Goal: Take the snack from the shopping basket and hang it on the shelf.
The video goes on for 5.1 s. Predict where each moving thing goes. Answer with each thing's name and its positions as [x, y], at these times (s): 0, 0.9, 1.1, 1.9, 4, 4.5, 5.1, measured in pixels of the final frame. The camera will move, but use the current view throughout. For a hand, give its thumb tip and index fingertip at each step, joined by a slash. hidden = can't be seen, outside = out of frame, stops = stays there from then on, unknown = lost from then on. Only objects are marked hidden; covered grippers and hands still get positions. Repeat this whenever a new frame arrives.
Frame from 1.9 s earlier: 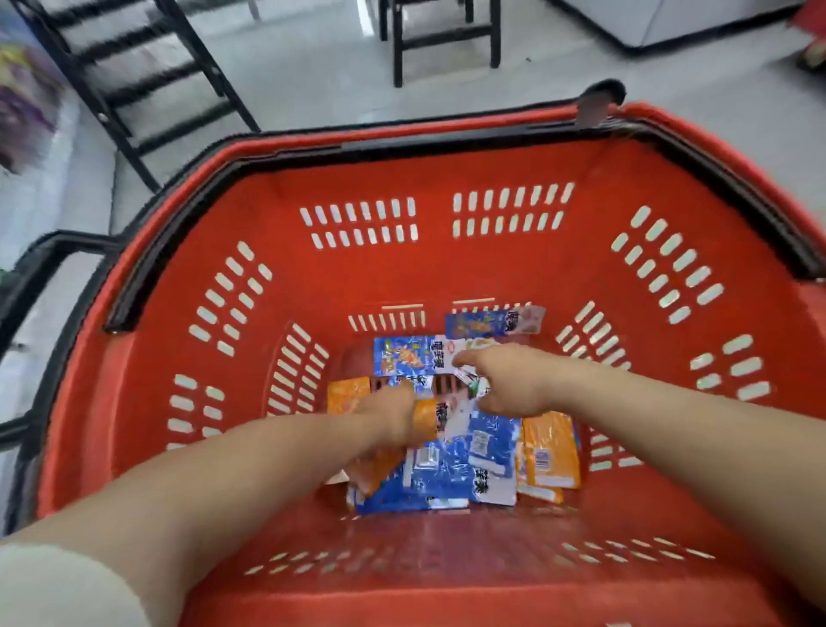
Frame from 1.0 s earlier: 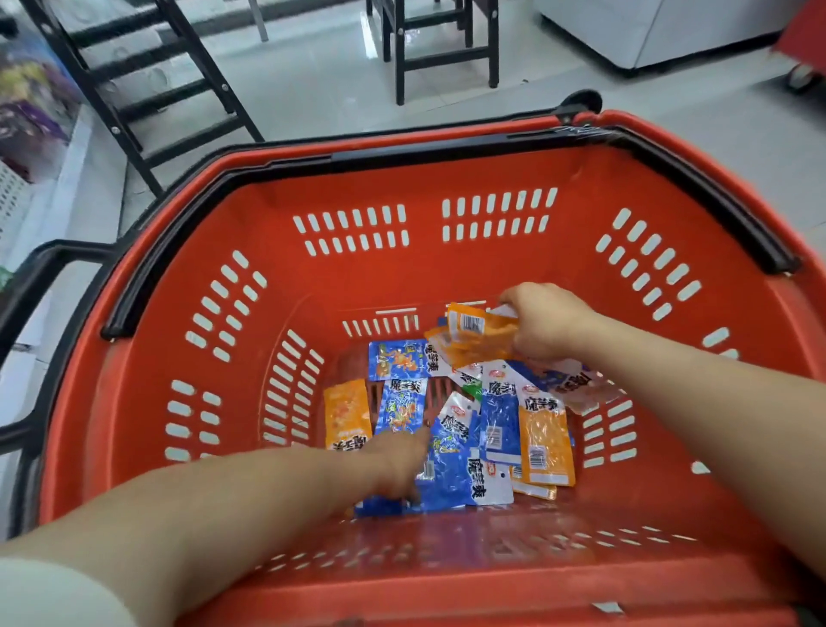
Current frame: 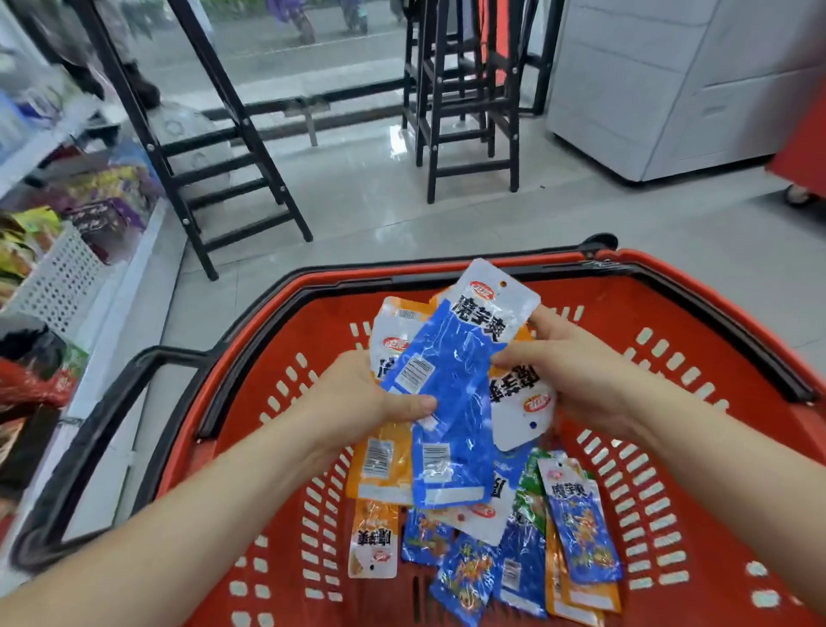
orange snack packet: [390, 407] [108, 66] hidden hidden hidden hidden hidden
blue snack packet: [462, 356] outside hidden hidden hidden hidden hidden
blue snack packet: [449, 459] [403, 159] hidden hidden hidden hidden hidden
left hand: [435, 411]/[433, 388] [236, 22]/[241, 3] unknown
right hand: [489, 364]/[469, 313] outside/[414, 18] unknown

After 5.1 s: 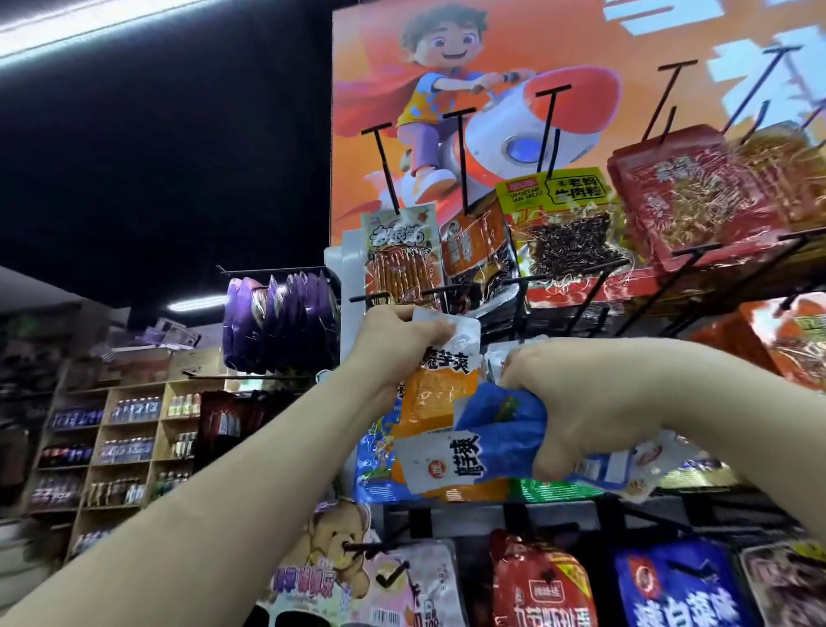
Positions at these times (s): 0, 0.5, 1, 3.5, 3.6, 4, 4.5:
blue snack packet: [475, 446] [477, 419] [484, 434] hidden [462, 451] [462, 440] [476, 436]
left hand: [455, 326]/[449, 329] [442, 329]/[449, 332] [439, 317]/[439, 327] [444, 332]/[451, 333] [444, 326]/[446, 317] [450, 317]/[451, 315] [442, 321]/[457, 328]
right hand: [526, 467]/[517, 432] [524, 442]/[447, 367] [525, 447]/[501, 427] unknown

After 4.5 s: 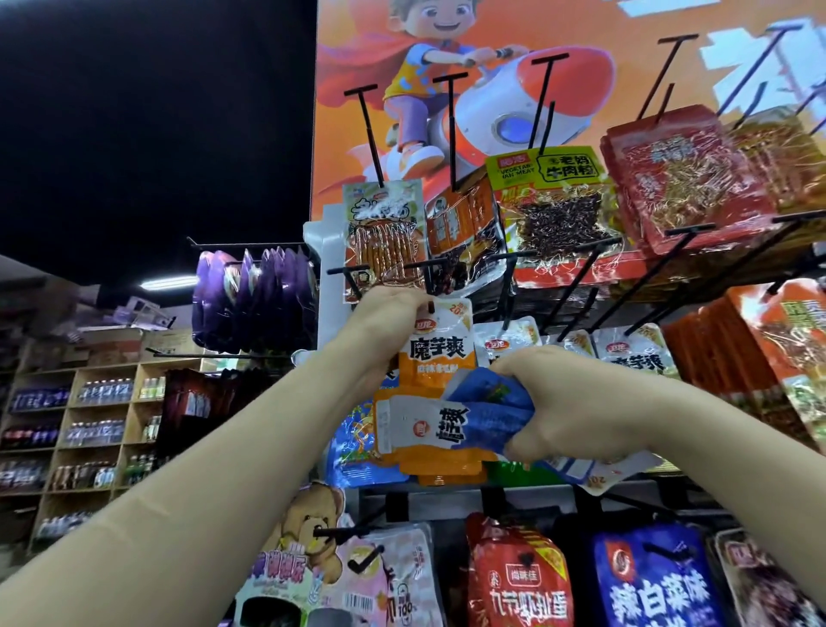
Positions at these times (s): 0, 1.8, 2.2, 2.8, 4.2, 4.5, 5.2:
orange snack packet: [436, 362] [442, 383] [442, 383] [442, 383] hidden hidden hidden
orange snack packet: hidden hidden hidden [493, 549] [440, 387] [437, 394] [443, 405]
blue snack packet: [458, 418] hidden hidden [640, 520] [516, 338] [521, 355] [580, 406]
blue snack packet: hidden hidden hidden outside [479, 479] [499, 485] [596, 548]

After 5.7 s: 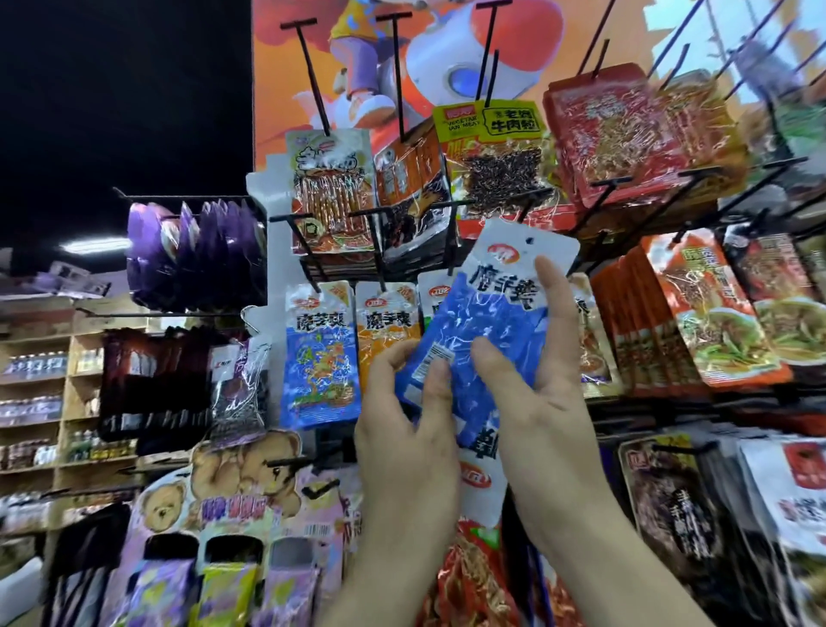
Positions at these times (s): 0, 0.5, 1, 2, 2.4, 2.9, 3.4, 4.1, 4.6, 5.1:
blue snack packet: [488, 330] [424, 279] [440, 374] [304, 336] [307, 334] [306, 337] [314, 356] [273, 340] [273, 340] hidden
blue snack packet: [480, 472] [531, 376] [515, 386] [381, 370] [380, 363] [379, 369] [394, 361] [420, 343] [428, 317] [313, 420]
blue snack packet: hidden hidden hidden hidden hidden hidden hidden hidden [429, 404] [350, 525]
orange snack packet: hidden hidden hidden hidden hidden hidden hidden hidden [456, 422] [408, 430]
left hand: [443, 348]/[439, 338] [412, 329]/[417, 320] [345, 435]/[405, 408] [314, 257]/[307, 256] [306, 259]/[304, 261] [308, 247]/[299, 246] [318, 304]/[325, 278] [406, 418]/[373, 360] [346, 370]/[354, 353] [293, 319]/[296, 299]
right hand: [476, 337]/[541, 253] [524, 326]/[499, 328] [475, 320]/[457, 349] [322, 349]/[343, 355] [328, 347]/[342, 332] [333, 354]/[340, 333] [375, 339]/[358, 315] [403, 314]/[486, 239] [466, 313]/[451, 282] [288, 401]/[311, 402]

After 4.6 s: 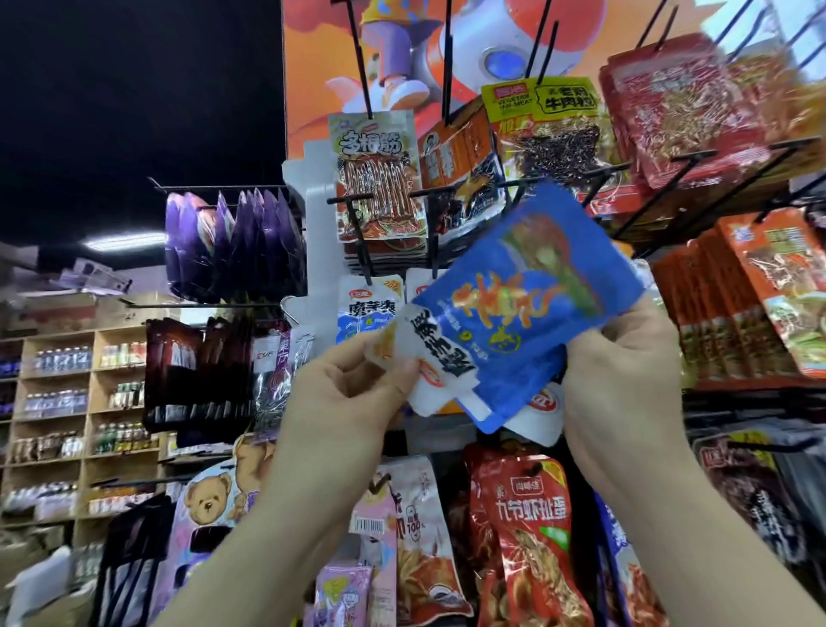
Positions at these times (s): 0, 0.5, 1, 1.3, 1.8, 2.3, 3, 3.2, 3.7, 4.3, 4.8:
blue snack packet: [510, 300] [390, 410] [369, 316] [369, 321] [369, 325] [376, 347] [370, 342] [370, 342] hidden hidden hidden
blue snack packet: [510, 394] [442, 520] [375, 419] [369, 421] [365, 419] [458, 354] [454, 345] [444, 338] [391, 339] [375, 365] [363, 320]
orange snack packet: [542, 414] [488, 422] [438, 429] [433, 427] [433, 425] [494, 420] [520, 385] [509, 352] [487, 376] [468, 400] [460, 361]
left hand: [423, 357]/[435, 338] [362, 303]/[369, 281] [360, 239]/[355, 223] [357, 250]/[348, 232] [369, 241]/[364, 238] [399, 341]/[355, 261] [355, 300]/[344, 266] [502, 394]/[456, 285] [394, 347]/[394, 302] [376, 263]/[374, 267] [363, 231]/[359, 231]
right hand: [547, 297]/[539, 262] [373, 388]/[389, 391] [386, 338]/[379, 324] [381, 339]/[392, 338] [381, 343]/[390, 336] [461, 338]/[448, 277] [462, 330]/[473, 277] [455, 304]/[443, 286] [426, 342]/[415, 359] [401, 367]/[415, 408] [448, 340]/[419, 308]

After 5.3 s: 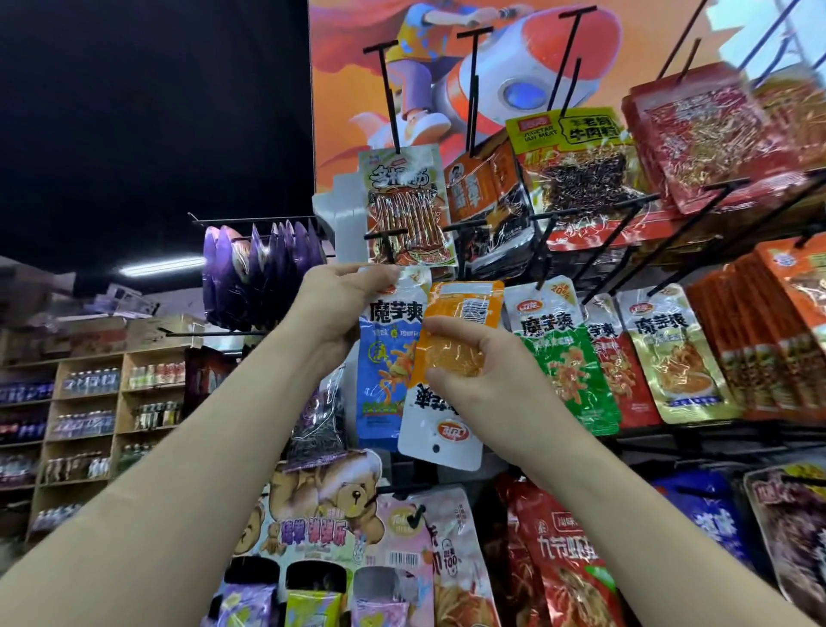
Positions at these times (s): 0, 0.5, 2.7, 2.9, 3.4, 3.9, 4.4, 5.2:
blue snack packet: [391, 352] [390, 352] [423, 355] stops
orange snack packet: [452, 372] [456, 373] [540, 416] [563, 466] [497, 352] [487, 343] [492, 360] [502, 366]
left hand: [398, 275]/[401, 281] [396, 267]/[384, 268] [522, 452]/[515, 372] [530, 439]/[521, 411] [478, 250]/[477, 256] [467, 258]/[470, 263] [506, 372]/[472, 287] [518, 377]/[485, 317]
right hand: [426, 369]/[415, 320] [439, 362]/[424, 314] [585, 345]/[596, 273] [572, 405]/[563, 354] [498, 340]/[518, 262] [489, 329]/[485, 284] [498, 354]/[482, 295] [552, 385]/[557, 295]

